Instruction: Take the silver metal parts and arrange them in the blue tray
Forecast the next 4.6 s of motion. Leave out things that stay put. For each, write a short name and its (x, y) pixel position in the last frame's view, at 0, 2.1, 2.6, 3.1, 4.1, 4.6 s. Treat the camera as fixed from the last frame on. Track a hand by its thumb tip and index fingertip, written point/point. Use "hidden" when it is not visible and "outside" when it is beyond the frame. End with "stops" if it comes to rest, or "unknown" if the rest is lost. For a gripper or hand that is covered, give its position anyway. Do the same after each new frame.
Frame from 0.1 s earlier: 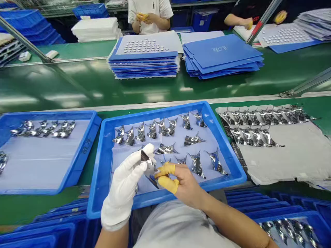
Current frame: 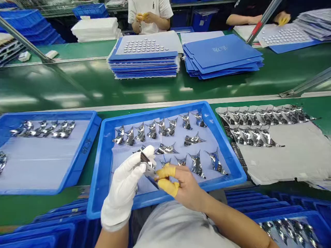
pointed silver metal part: (151, 170) (253, 136) (286, 137) (273, 139) (290, 136) (290, 136)
pointed silver metal part: (165, 163) (165, 163) (165, 163) (165, 163) (164, 170) (163, 164)
right hand: (160, 180)/(153, 185) (238, 139)/(234, 139) (281, 137)/(290, 136) (280, 132)/(284, 136) (174, 165)/(173, 173) (174, 171)/(172, 174)

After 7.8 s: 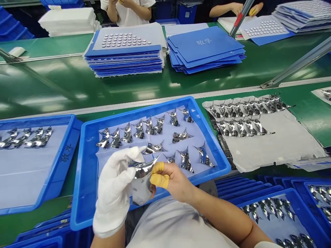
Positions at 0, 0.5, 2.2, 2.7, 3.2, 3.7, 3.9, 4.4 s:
pointed silver metal part: (143, 179) (136, 174) hidden hidden (151, 162) (155, 160) (151, 161) (148, 161)
thin pen-like tool: hidden hidden hidden hidden hidden (200, 111) (211, 109) (180, 141)
right hand: (149, 179)/(154, 181) (149, 182)/(147, 186) (214, 117)/(209, 114) (197, 120)/(199, 117) (197, 123)/(197, 120) (200, 114)/(202, 112) (216, 114)/(213, 110) (174, 144)/(171, 140)

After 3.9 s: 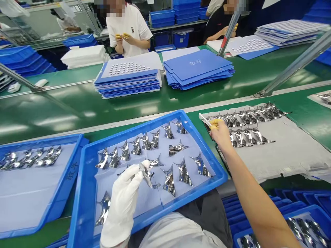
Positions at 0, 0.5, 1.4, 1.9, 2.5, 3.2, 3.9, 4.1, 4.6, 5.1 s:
pointed silver metal part: (147, 176) (144, 176) (139, 190) (142, 192) (140, 193) (139, 193) (139, 183) (143, 184) (151, 182) (148, 189)
thin pen-like tool: (206, 122) (173, 155) (139, 177) (143, 180) (142, 176) (141, 176) (203, 124) (203, 127) (200, 133) (200, 133)
left hand: (142, 171)/(144, 164) (137, 173)/(139, 167) (133, 182)/(136, 173) (137, 184)/(139, 173) (135, 182)/(137, 174) (133, 183)/(136, 175) (134, 172)/(135, 165) (140, 171)/(139, 163) (145, 173)/(142, 158) (139, 171)/(140, 160)
right hand: (211, 126)/(208, 122) (169, 158)/(167, 154) (147, 191)/(134, 187) (148, 188)/(136, 187) (149, 191)/(136, 187) (148, 191)/(135, 187) (204, 125)/(204, 127) (198, 129)/(201, 126) (192, 139)/(189, 134) (151, 183)/(155, 188)

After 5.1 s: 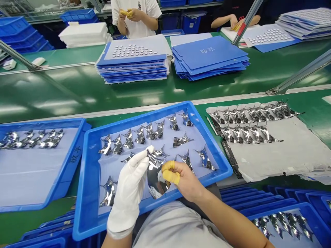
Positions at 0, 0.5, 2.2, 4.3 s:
pointed silver metal part: (157, 178) (156, 169) (152, 183) hidden
left hand: (147, 159)/(147, 148) (159, 172)/(151, 145) (149, 162)/(154, 155) unknown
right hand: (161, 172)/(163, 177) (161, 169)/(164, 175) (153, 181)/(159, 184) (170, 162)/(169, 163)

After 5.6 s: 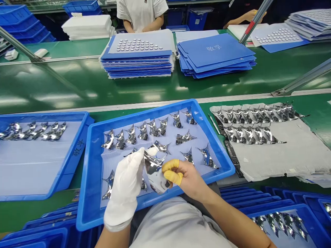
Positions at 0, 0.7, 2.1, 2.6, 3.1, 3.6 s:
pointed silver metal part: (156, 172) (161, 170) (246, 136) (286, 134) (278, 136) (283, 134)
left hand: (143, 158)/(146, 150) (152, 157)/(152, 141) unknown
right hand: (162, 173)/(162, 176) (163, 171)/(163, 173) (232, 139)/(228, 139) (280, 132)/(287, 131) (278, 128)/(278, 133) (235, 132)/(232, 131)

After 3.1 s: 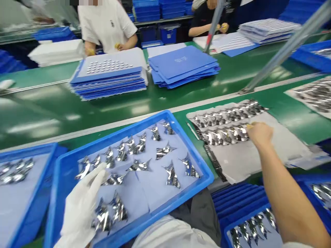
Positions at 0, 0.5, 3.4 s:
pointed silver metal part: (246, 132) (238, 136) (238, 136)
pointed silver metal part: (114, 179) (115, 175) (133, 198)
right hand: (246, 124)/(248, 128) (207, 136)/(205, 135) (124, 197)/(131, 200)

